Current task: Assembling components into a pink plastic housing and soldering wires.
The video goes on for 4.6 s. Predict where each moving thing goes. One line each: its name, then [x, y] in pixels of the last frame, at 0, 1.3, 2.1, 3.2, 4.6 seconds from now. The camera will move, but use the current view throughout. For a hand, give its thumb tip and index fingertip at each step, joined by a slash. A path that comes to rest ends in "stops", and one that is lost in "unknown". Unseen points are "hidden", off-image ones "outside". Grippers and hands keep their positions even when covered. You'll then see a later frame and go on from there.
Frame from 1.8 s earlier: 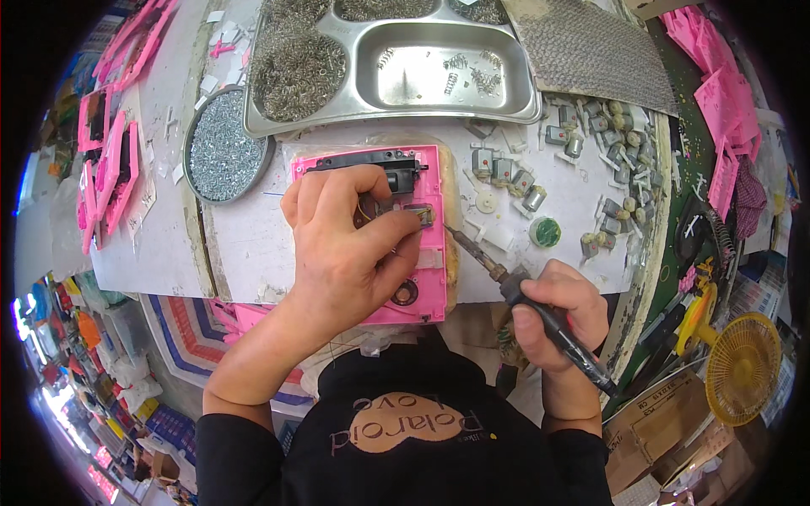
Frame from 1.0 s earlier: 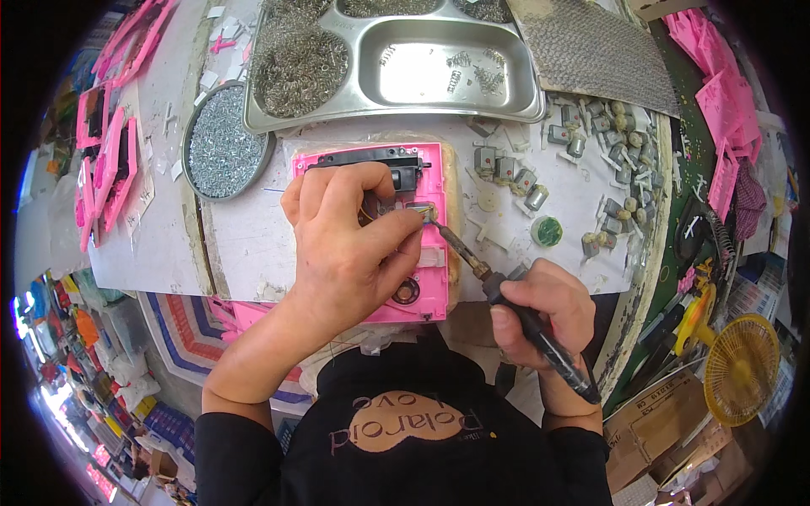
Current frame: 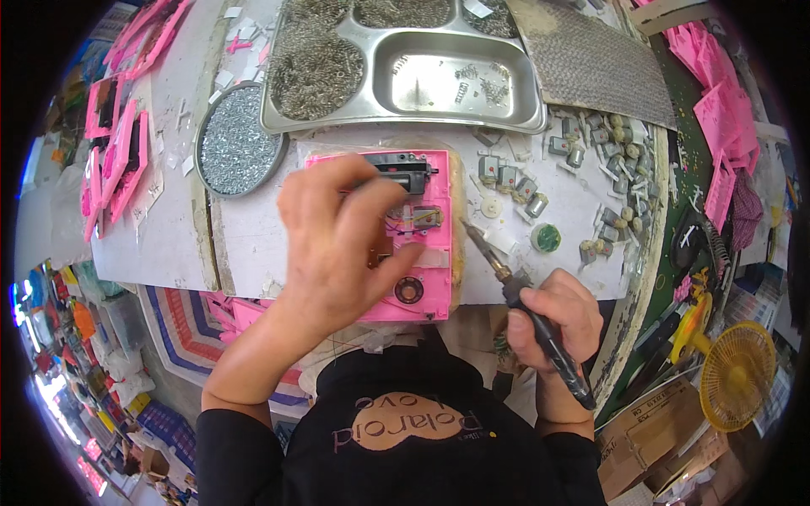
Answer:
black soldering iron: [525, 306] [427, 179] [473, 275] [480, 275] [482, 273]
left hand: [401, 231]/[396, 193] [368, 215]/[365, 208] [365, 210]/[359, 206] [368, 211]/[360, 208] [374, 209]/[363, 209]
right hand: [506, 306]/[527, 292] [403, 198]/[403, 132] [459, 281]/[465, 265] [470, 277]/[459, 268] [472, 278]/[473, 259]

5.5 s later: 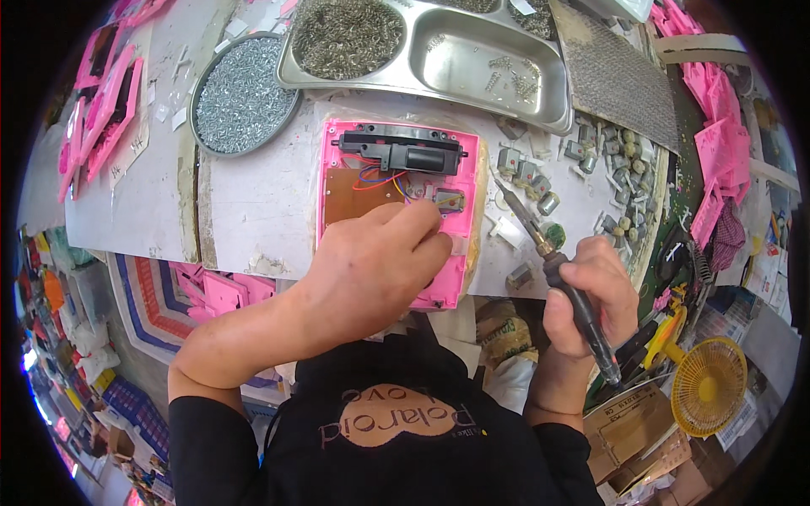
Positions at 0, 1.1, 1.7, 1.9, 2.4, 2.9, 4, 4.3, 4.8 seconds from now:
black soldering iron: [561, 276] [531, 260] [508, 306] [497, 302] [491, 302] [518, 308] [498, 301] [487, 301] [485, 316]
left hand: [419, 267]/[440, 243] [411, 242]/[417, 232] [401, 264]/[412, 251] stops
right hand: [547, 286]/[572, 262] [459, 259]/[501, 216] [501, 315]/[497, 297] [499, 314]/[495, 297] [493, 318]/[495, 286] [524, 320]/[526, 295] [505, 324]/[506, 293] [498, 319]/[500, 290] [499, 316]/[505, 298]

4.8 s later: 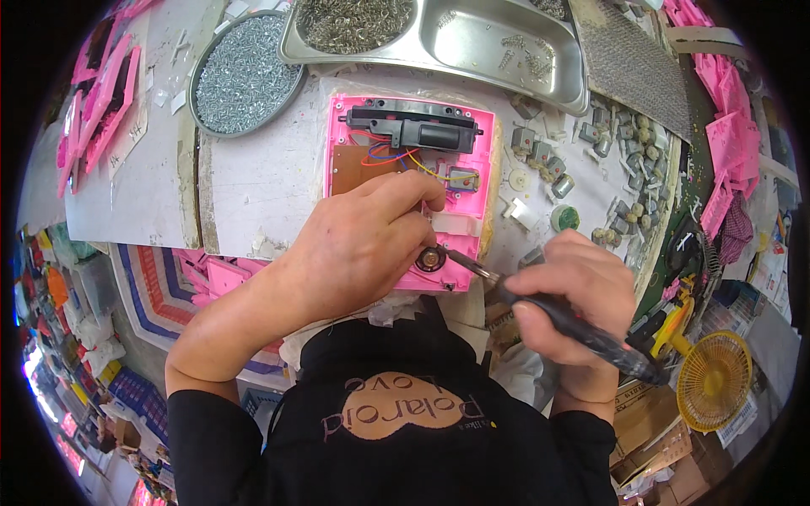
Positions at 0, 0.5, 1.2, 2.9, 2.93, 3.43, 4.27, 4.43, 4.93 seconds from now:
black soldering iron: [538, 301] [675, 330] [725, 283] [725, 300] stops
pink plastic back cover: [716, 207] [716, 207] [716, 207] [716, 207] [716, 207] [716, 207] [713, 187] [713, 183] [756, 188]
left hand: [415, 248]/[424, 237] [403, 247]/[418, 229] [365, 237]/[396, 224] [426, 220]/[443, 185] [426, 219]/[444, 185] [427, 222]/[448, 185] [400, 211]/[423, 192] [402, 199]/[431, 182] [456, 150]/[495, 120]
right hand: [514, 302]/[522, 283] [682, 338]/[686, 321] [713, 280]/[709, 283] [481, 184]/[497, 188] [479, 183]/[496, 187] [475, 179]/[485, 191] [712, 173]/[714, 174] [718, 178]/[720, 180] [778, 259]/[785, 233]

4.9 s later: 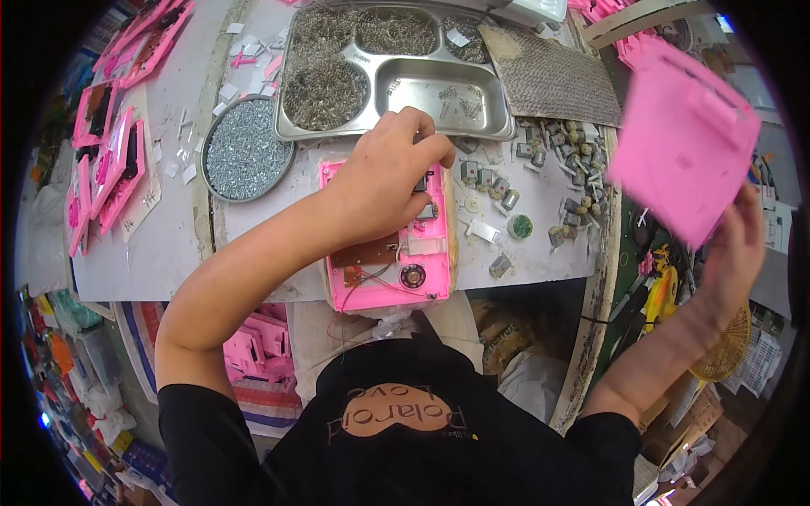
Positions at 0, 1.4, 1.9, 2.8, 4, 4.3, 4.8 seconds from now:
pink plastic back cover: [683, 142] [383, 229] stops
left hand: [418, 192]/[441, 162] [352, 282]/[316, 214] [345, 283]/[321, 233] [240, 162]/[235, 162] [322, 206]/[316, 198] [321, 207]/[316, 198] [344, 171]/[338, 165]
right hand: [725, 193]/[728, 167] [426, 294]/[430, 226] [424, 294]/[420, 234] [266, 143]/[271, 135] [447, 181]/[459, 175] [447, 182]/[457, 175] [468, 183]/[480, 175]

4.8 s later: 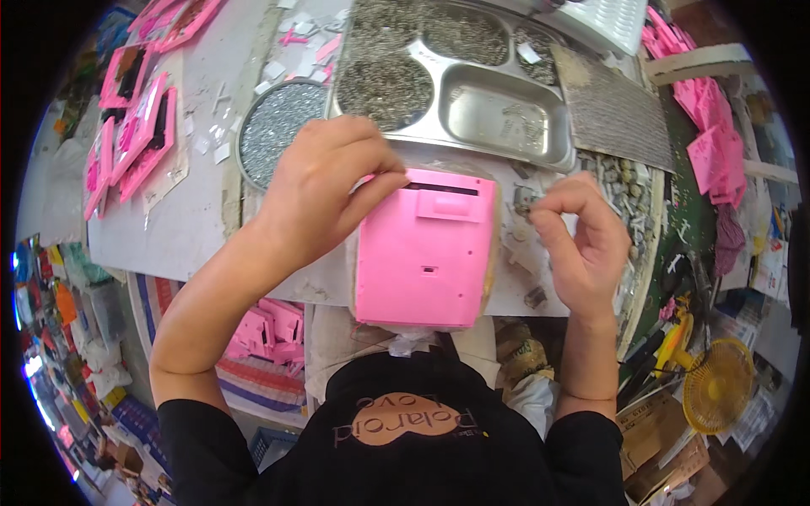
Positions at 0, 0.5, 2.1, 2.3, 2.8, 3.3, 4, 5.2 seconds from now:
gray electric screwdriver: hidden hidden hidden hidden hidden hidden [679, 384] [643, 383]
left hand: [399, 180]/[394, 173] [474, 177]/[465, 170] [439, 299]/[447, 293] [440, 304]/[446, 299] [430, 307]/[445, 299] [272, 142]/[264, 142] [444, 312]/[452, 304] [437, 323]/[435, 314]
right hand: [529, 217]/[542, 210] [532, 221]/[541, 216] [474, 258]/[474, 246] [477, 258]/[475, 239] [556, 218]/[566, 186] outside [607, 471]/[667, 401] [538, 454]/[578, 396]

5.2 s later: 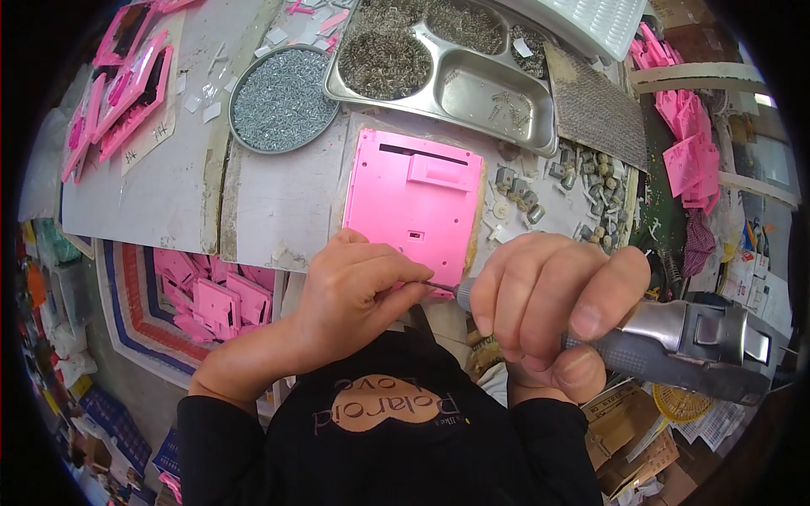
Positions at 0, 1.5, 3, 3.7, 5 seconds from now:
gray electric screwdriver: [633, 336] [621, 358] [620, 293] [607, 157] [467, 42]
left hand: [420, 290]/[420, 279] [402, 250]/[401, 244] [414, 267]/[404, 262] [410, 268]/[400, 267] [287, 119]/[282, 119]
right hand: [563, 380]/[596, 315] [547, 372]/[562, 319] [512, 303]/[536, 291] [490, 136]/[517, 137] [379, 67]/[397, 42]

